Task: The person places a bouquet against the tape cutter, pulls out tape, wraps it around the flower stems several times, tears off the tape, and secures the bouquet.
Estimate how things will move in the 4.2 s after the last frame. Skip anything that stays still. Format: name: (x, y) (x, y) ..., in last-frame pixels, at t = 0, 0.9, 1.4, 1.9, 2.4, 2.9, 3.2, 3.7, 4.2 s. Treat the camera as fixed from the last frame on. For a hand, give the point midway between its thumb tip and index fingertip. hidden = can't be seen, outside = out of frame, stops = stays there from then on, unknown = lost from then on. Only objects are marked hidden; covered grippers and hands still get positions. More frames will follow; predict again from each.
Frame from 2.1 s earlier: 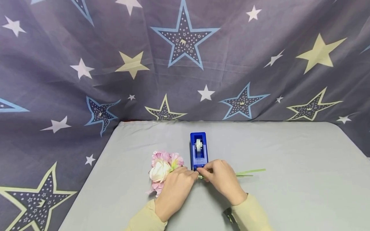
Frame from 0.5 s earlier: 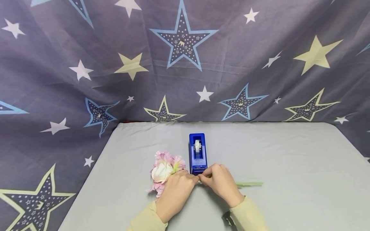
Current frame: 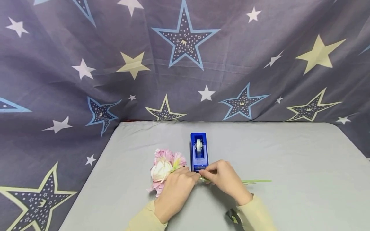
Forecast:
pink and white flower bouquet: (168, 169) (166, 167) (162, 168) (161, 168) (159, 168) (156, 168) stops

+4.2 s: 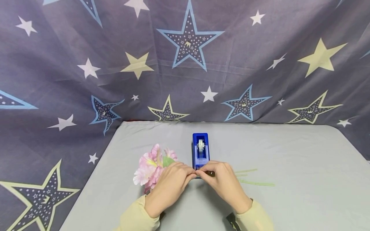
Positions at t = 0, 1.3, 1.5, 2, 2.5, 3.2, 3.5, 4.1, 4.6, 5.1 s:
pink and white flower bouquet: (158, 167) (157, 175) (157, 174) (158, 172) (158, 169) (153, 183) (161, 187) (165, 181) (166, 178) (170, 175)
left hand: (192, 174) (193, 179) (193, 179) (191, 179) (190, 176) (188, 196) (193, 201) (191, 199) (192, 196) (202, 197)
right hand: (192, 172) (194, 177) (193, 176) (194, 176) (197, 176) (196, 201) (201, 208) (201, 210) (200, 208) (200, 201)

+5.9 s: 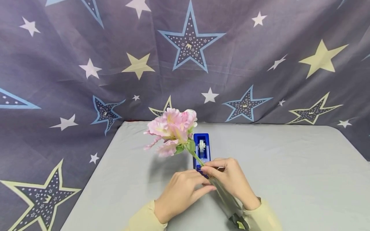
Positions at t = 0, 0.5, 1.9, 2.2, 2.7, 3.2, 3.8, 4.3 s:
pink and white flower bouquet: (178, 135) (179, 129) (194, 120) (199, 117) (207, 111) (222, 111) (237, 117) (246, 119)
left hand: (208, 186) (208, 187) (212, 182) (216, 180) (223, 177) (232, 179) (242, 183) (252, 185)
right hand: (197, 167) (195, 166) (200, 159) (204, 156) (210, 152) (220, 153) (232, 156) (242, 157)

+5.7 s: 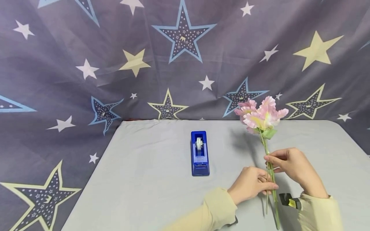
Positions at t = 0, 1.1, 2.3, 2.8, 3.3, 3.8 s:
pink and white flower bouquet: (261, 122) (267, 127) (269, 138) stops
left hand: (270, 187) (278, 188) (279, 193) (279, 194) (278, 193) (273, 187)
right hand: (259, 158) (267, 160) (270, 167) stops

